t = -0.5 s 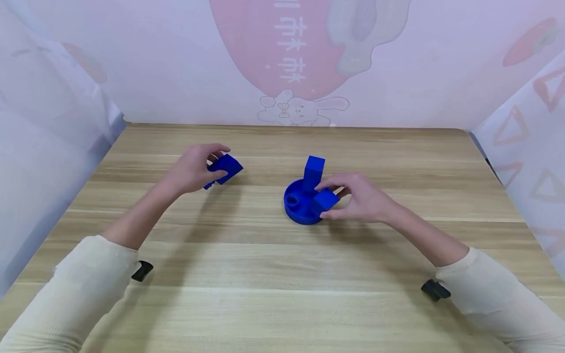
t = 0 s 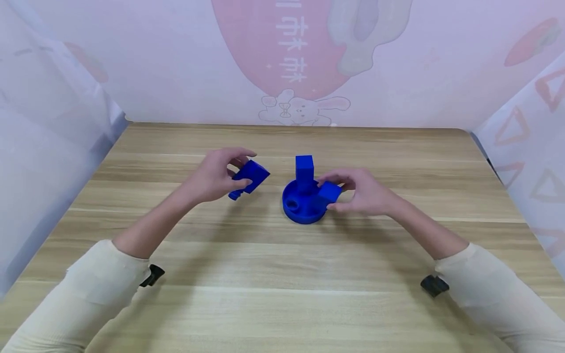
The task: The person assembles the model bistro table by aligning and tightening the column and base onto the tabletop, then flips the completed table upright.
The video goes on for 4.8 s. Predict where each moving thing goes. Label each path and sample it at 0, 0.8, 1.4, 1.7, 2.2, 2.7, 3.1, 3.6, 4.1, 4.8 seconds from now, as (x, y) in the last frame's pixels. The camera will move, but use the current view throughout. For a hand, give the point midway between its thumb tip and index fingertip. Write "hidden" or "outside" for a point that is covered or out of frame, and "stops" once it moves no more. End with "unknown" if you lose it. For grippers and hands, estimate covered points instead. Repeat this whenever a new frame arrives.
blue square table leg with threaded tip: (251, 177) (283, 181) (292, 187) (294, 194) (290, 199) (288, 194) (288, 192) (287, 190) (293, 190) (294, 189)
left hand: (242, 170) (273, 174) (283, 184) (284, 194) (287, 202) (282, 193) (284, 192) stops

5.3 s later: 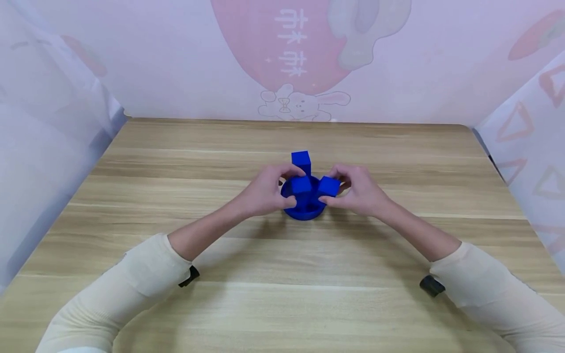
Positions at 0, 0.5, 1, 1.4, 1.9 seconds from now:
blue square table leg with threaded tip: (300, 189) (296, 196) (287, 194) stops
left hand: (290, 187) (287, 196) (281, 195) stops

